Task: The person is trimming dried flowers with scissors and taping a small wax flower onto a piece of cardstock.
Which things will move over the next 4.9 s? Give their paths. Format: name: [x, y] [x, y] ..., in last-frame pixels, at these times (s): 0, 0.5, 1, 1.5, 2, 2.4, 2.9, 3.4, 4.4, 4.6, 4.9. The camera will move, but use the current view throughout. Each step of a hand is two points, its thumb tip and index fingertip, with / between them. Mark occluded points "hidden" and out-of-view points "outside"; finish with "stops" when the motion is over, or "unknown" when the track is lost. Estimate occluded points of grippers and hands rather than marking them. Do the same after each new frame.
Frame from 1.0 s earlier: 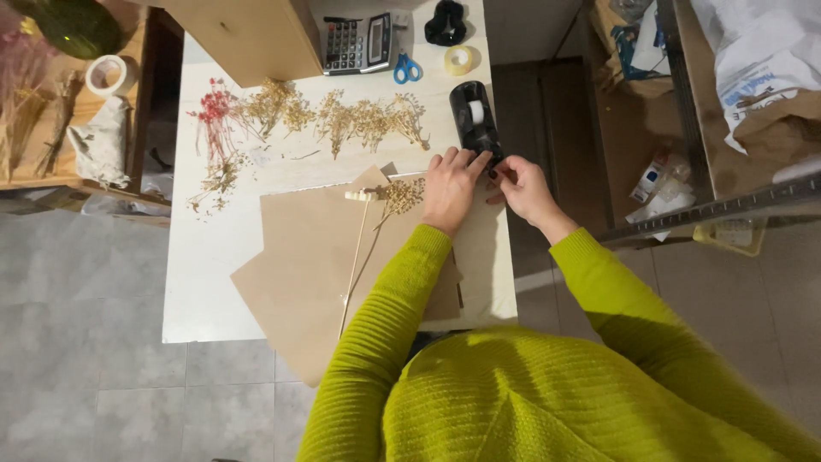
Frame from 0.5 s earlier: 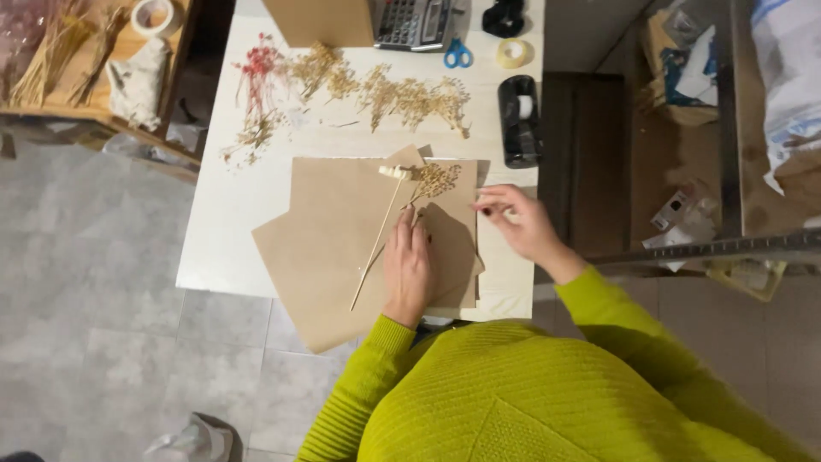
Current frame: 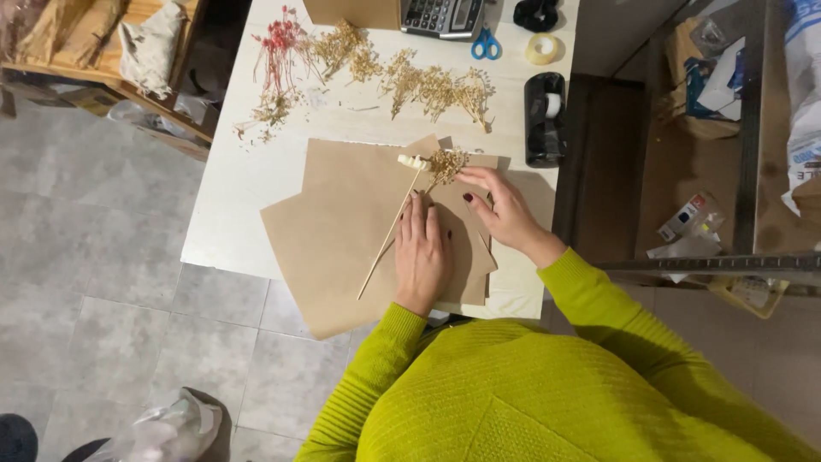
small piece of clear tape: [458, 180] [429, 194] [423, 195] [422, 194] hidden hidden hidden hidden hidden hidden hidden
left hand: [445, 232]/[431, 204] [448, 234]/[428, 205] [449, 233]/[429, 206] [449, 234]/[430, 207] [450, 235]/[430, 205] [425, 218]/[415, 196] [396, 199]/[391, 197] [395, 201]/[394, 196] [385, 210]/[390, 201] [386, 208]/[390, 201] [392, 211]/[395, 202]
right hand: [469, 197]/[465, 169] [441, 192]/[439, 191] [430, 191]/[431, 187] [434, 197]/[425, 191] [460, 214]/[442, 200] [461, 222]/[456, 202] [438, 235]/[431, 195] [440, 235]/[431, 191] [454, 228]/[451, 196] [445, 229]/[442, 195] [432, 230]/[430, 193]

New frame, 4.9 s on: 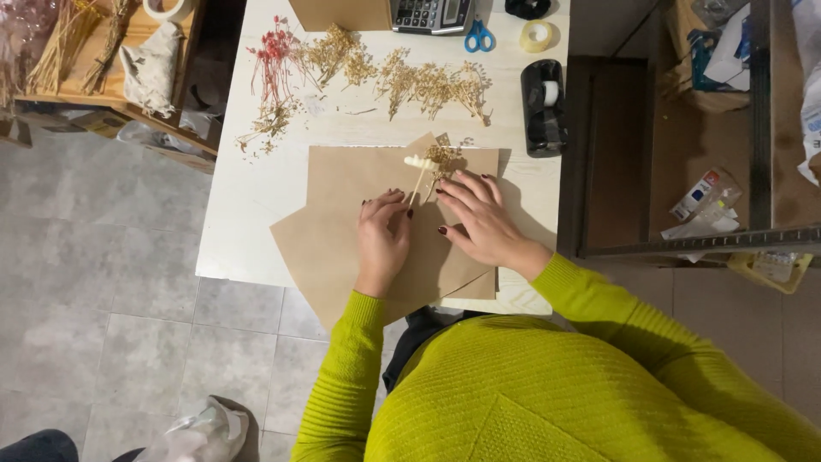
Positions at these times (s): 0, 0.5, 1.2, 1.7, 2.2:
left hand: [404, 216]/[406, 206] [415, 218]/[414, 209] [389, 220]/[400, 209] [403, 229]/[406, 215] [405, 235]/[406, 217]
right hand: [445, 231]/[441, 194] [440, 205]/[441, 198] [426, 191]/[426, 191] [429, 191]/[430, 195] [443, 199]/[442, 196]

